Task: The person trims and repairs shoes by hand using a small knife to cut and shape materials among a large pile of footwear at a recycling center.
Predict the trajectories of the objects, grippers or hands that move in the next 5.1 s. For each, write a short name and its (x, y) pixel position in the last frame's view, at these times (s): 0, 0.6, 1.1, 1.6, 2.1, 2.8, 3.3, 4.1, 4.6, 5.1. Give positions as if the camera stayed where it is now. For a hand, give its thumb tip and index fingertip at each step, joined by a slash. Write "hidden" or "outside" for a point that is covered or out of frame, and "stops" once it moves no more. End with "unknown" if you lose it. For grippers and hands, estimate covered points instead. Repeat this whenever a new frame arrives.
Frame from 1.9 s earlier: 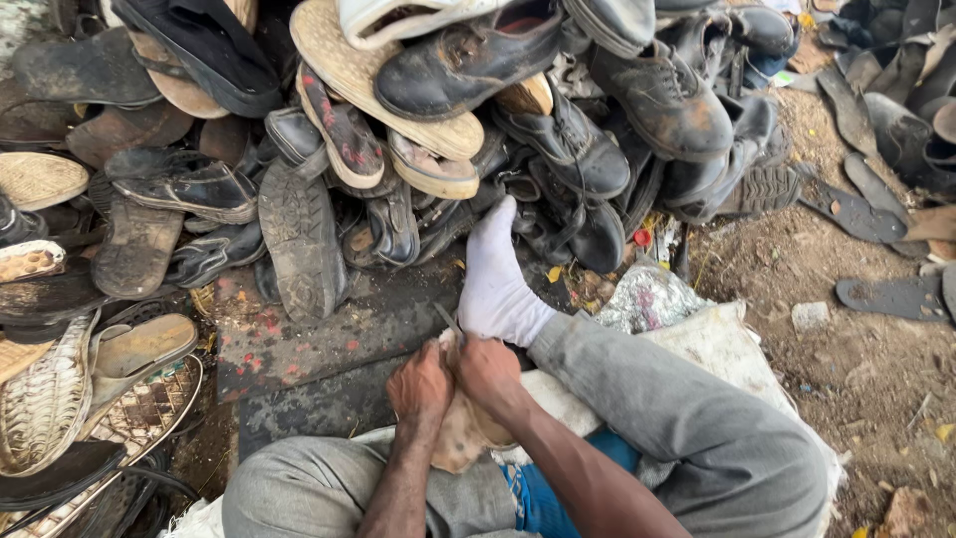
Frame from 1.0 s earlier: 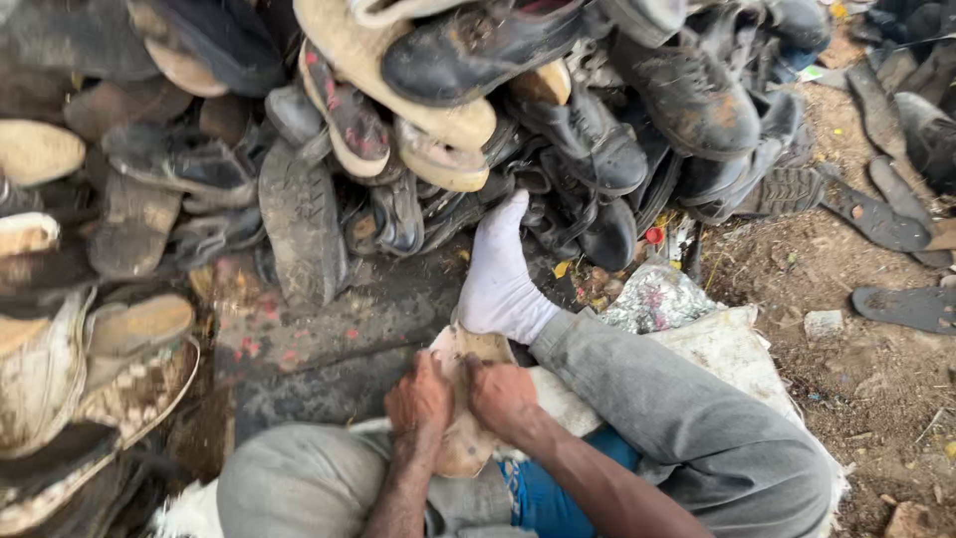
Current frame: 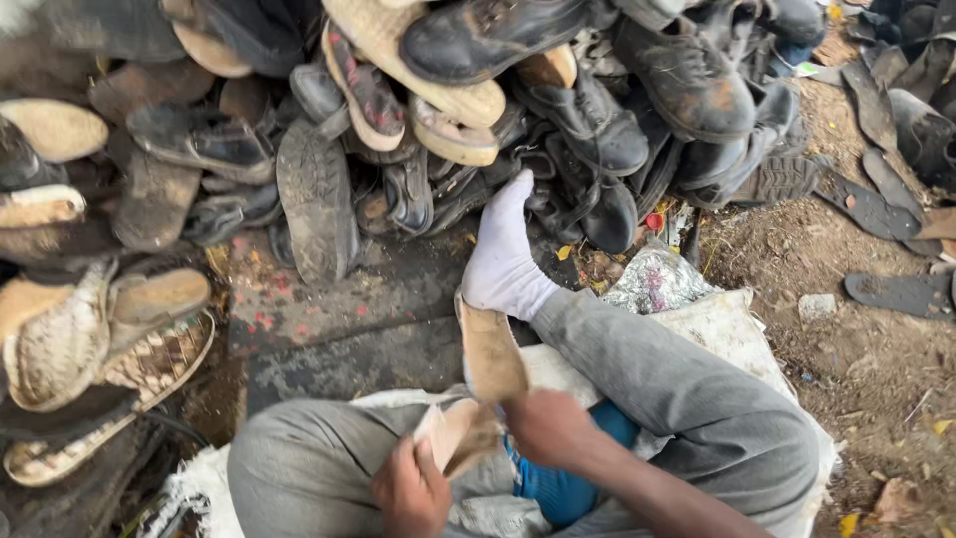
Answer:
blue-handled knife: (500, 415) (618, 442) (878, 349) (706, 331) (608, 345) (593, 358) (579, 367) (496, 347) (463, 331) (475, 381)
tan shoe upper: (457, 435) (438, 489) (743, 418) hidden hidden hidden hidden hidden hidden hidden
tan shoe sole with white rim: (491, 353) (491, 353) (491, 353) (458, 393) hidden hidden hidden hidden hidden hidden
dusty black strap shoe (upper): (317, 200) (317, 200) (317, 200) (317, 200) (317, 200) (432, 336) (418, 339) (486, 336) (468, 340) (472, 345)
left hand: (425, 441)/(416, 438) (398, 458)/(395, 453) (459, 354)/(445, 349) (453, 377)/(451, 380) (365, 240)/(295, 216) (409, 344)/(363, 331) (440, 348)/(403, 337) (448, 341)/(438, 333) (445, 352)/(447, 348) (450, 355)/(446, 358)
right hand: (520, 427)/(519, 420) (620, 470)/(612, 451) (617, 408)/(623, 382) (673, 355)/(666, 355) (591, 379)/(597, 377) (579, 388)/(581, 380) (577, 396)/(574, 400) (512, 379)/(517, 374) (477, 365)/(486, 363) (488, 407)/(493, 403)

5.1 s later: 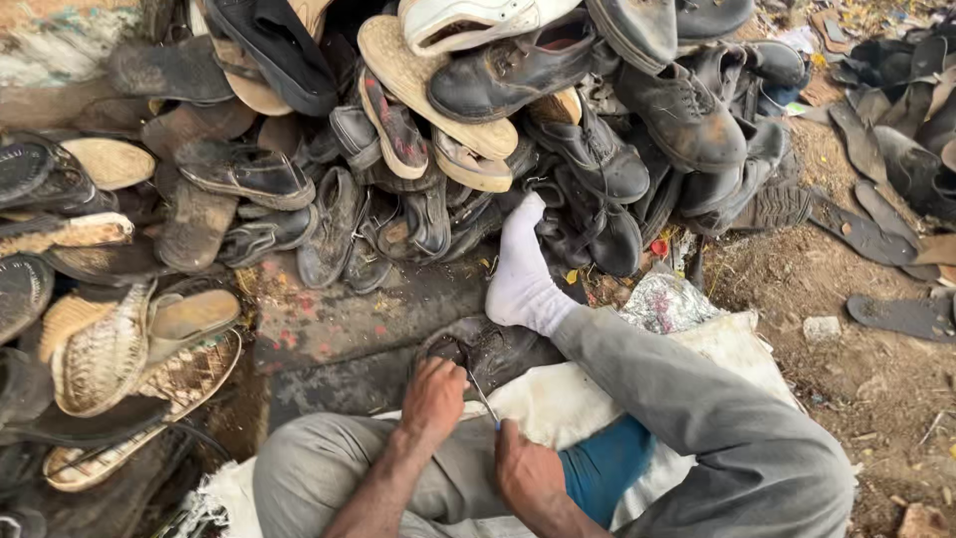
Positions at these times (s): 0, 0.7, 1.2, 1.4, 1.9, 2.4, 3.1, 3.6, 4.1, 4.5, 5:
blue-handled knife: (485, 403) (456, 374) (441, 414) (452, 430) (540, 396) (563, 391) (541, 377) (525, 378) (507, 407) (494, 401) (479, 391)
dusty black strap shoe (upper): (481, 354) (485, 346) (493, 344) (492, 350) (493, 353) (458, 325) (440, 320) (440, 322) (440, 335) (442, 322) (438, 321)
left hand: (460, 377)/(456, 381) (461, 362)/(453, 357) (449, 351)/(447, 346) (437, 347)/(437, 333) (447, 414)/(450, 414) (477, 406)/(481, 404) (506, 353)/(496, 353) (493, 349)/(481, 354) (488, 349)/(475, 355) (466, 330)/(471, 336) (443, 306)/(449, 316)
right hand: (499, 429)/(504, 425) (461, 386)/(459, 398) (438, 424)/(442, 429) (460, 458)/(455, 471) (542, 419)/(528, 431) (562, 408)/(546, 412) (550, 398)/(539, 406) (539, 401)/(541, 401) (516, 430)/(519, 426) (499, 424)/(501, 425) (484, 411)/(488, 415)

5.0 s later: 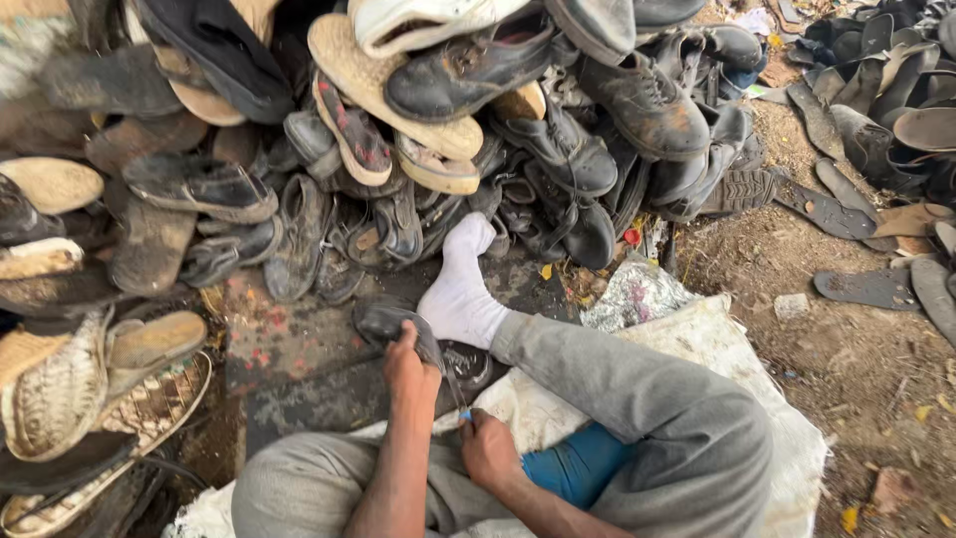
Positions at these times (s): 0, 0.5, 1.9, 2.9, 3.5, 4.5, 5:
blue-handled knife: (459, 400) (474, 398) (455, 424) (485, 370) (454, 435) (503, 428) (499, 424)
dusty black strap shoe (upper): (409, 335) (415, 336) (458, 365) (447, 350) (426, 351) (459, 340) (429, 352)
black shoe sole: hidden hidden hidden hidden (454, 354) (494, 358) (494, 358)
left hand: (415, 317)/(423, 327) (446, 370)/(448, 368) (446, 397)/(434, 369) (464, 331)/(456, 335) (404, 326)/(409, 330) (471, 354)/(461, 341) (424, 378)/(375, 346)
right hand: (465, 420)/(469, 423) (474, 403)/(468, 413) (459, 435)/(461, 440) (489, 377)/(493, 375) (458, 445)/(462, 450) (499, 444)/(498, 454) (509, 450)/(502, 441)

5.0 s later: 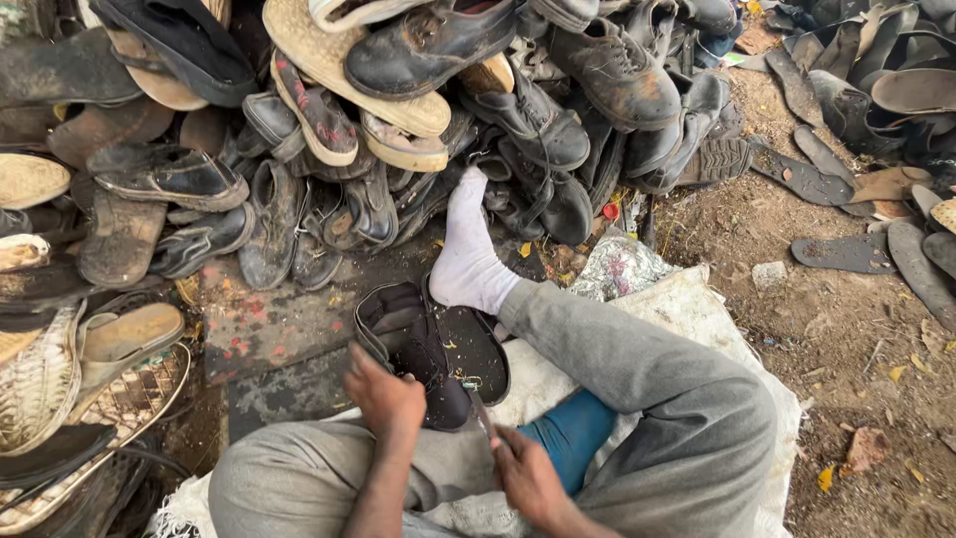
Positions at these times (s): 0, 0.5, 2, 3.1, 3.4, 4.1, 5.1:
blue-handled knife: (484, 418) (447, 343) (498, 369) (505, 345) (489, 339) (524, 337) (476, 351)
dusty black strap shoe (upper): (408, 353) (388, 378) (309, 390) (253, 334) (940, 39) hidden hidden
black shoe sole: (472, 347) (472, 347) (472, 347) (472, 347) (472, 347) (438, 372) hidden
small gray shoe with white laces: (315, 256) (315, 256) (315, 256) (315, 256) (315, 256) (315, 256) (353, 293)
left hand: (405, 379)/(352, 351) (418, 340)/(402, 343) (287, 364)/(280, 372) (268, 344)/(248, 364) (860, 277)/(849, 241) (418, 372)/(407, 390) (377, 333)/(380, 349)
right hand: (495, 444)/(488, 436) (460, 359)/(450, 337) (531, 404)/(512, 378) (523, 374)/(515, 350) (504, 374)/(496, 351) (537, 370)/(533, 343) (493, 383)/(490, 363)

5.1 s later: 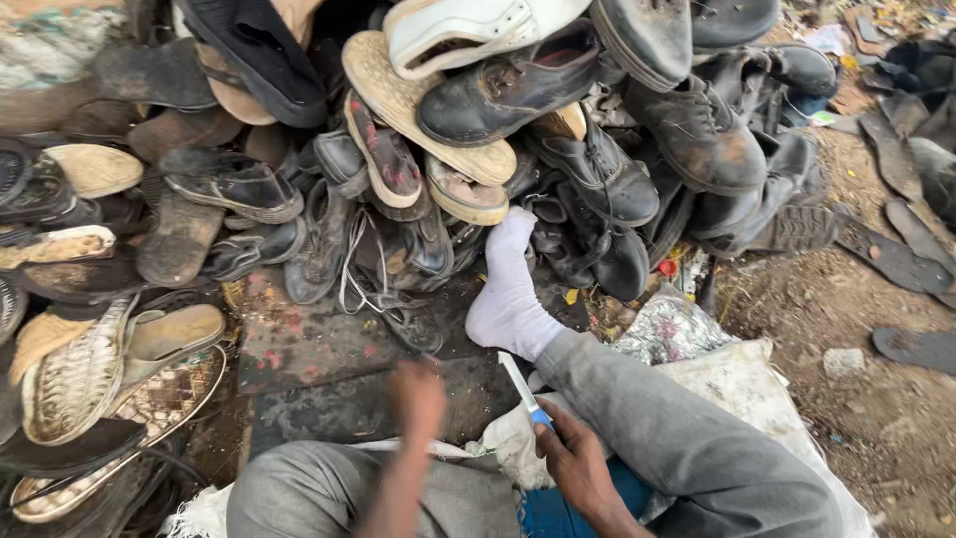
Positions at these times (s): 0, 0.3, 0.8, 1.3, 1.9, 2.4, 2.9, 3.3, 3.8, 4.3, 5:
blue-handled knife: (524, 395) (530, 407) (523, 408) (475, 368) (473, 378) (485, 370) (452, 360) (440, 393) (464, 414) (486, 447) (493, 449)
small gray shoe with white laces: (408, 318) (400, 333) (431, 365) (436, 359) (433, 358) (434, 357) (434, 366) (431, 364) (441, 368) (467, 373) (417, 405)
left hand: (426, 360)/(426, 376) (362, 315)/(356, 296) (454, 381)/(444, 376) (448, 368)/(439, 371) (442, 367)/(434, 368) (444, 370)/(434, 376) (440, 364)/(432, 366) (440, 368)/(431, 372) (445, 366)/(443, 375) (453, 364)/(462, 360) (373, 413)/(377, 427)
right hand: (540, 432)/(538, 409) (545, 444)/(542, 416) (538, 442)/(534, 414) (483, 391)/(474, 360) (482, 408)/(473, 370) (490, 383)/(479, 363) (459, 368)/(460, 358) (451, 384)/(459, 387) (463, 434)/(462, 413) (490, 459)/(492, 442) (505, 492)/(502, 462)

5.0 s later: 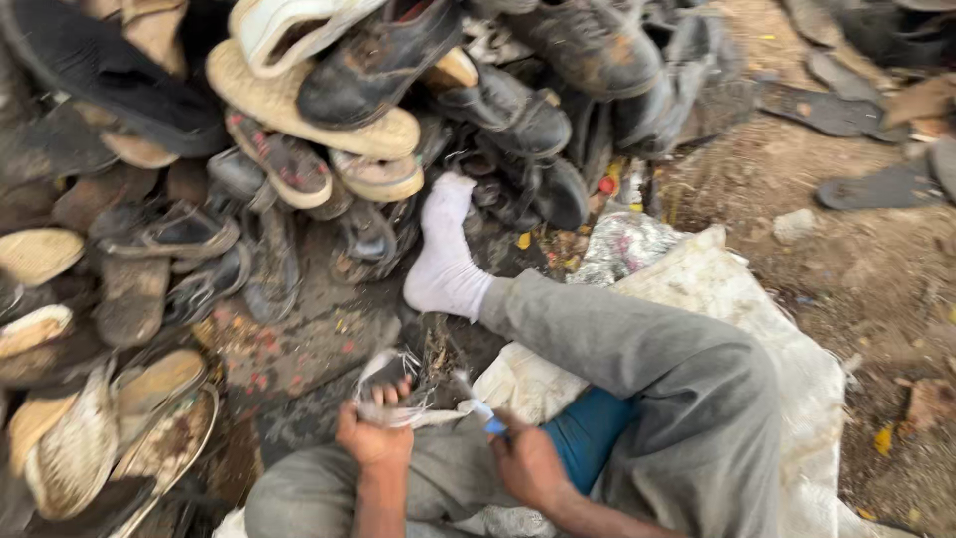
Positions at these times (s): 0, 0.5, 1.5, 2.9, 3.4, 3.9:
blue-handled knife: (480, 407) (427, 348) (485, 321) (479, 351) (473, 375) (470, 381)
small gray shoe with white laces: (397, 383) (383, 386) (420, 347) (399, 366) (396, 373) (407, 368)
left hand: (358, 399)/(364, 411) (339, 406)/(355, 408) (454, 351)/(460, 348) (447, 338)/(441, 333) (446, 340)/(441, 337) (446, 329)/(439, 333)
right hand: (498, 442)/(492, 416) (453, 371)/(456, 363) (488, 340)/(493, 322) (492, 364)/(496, 361) (483, 393)/(488, 392) (483, 400)/(485, 392)

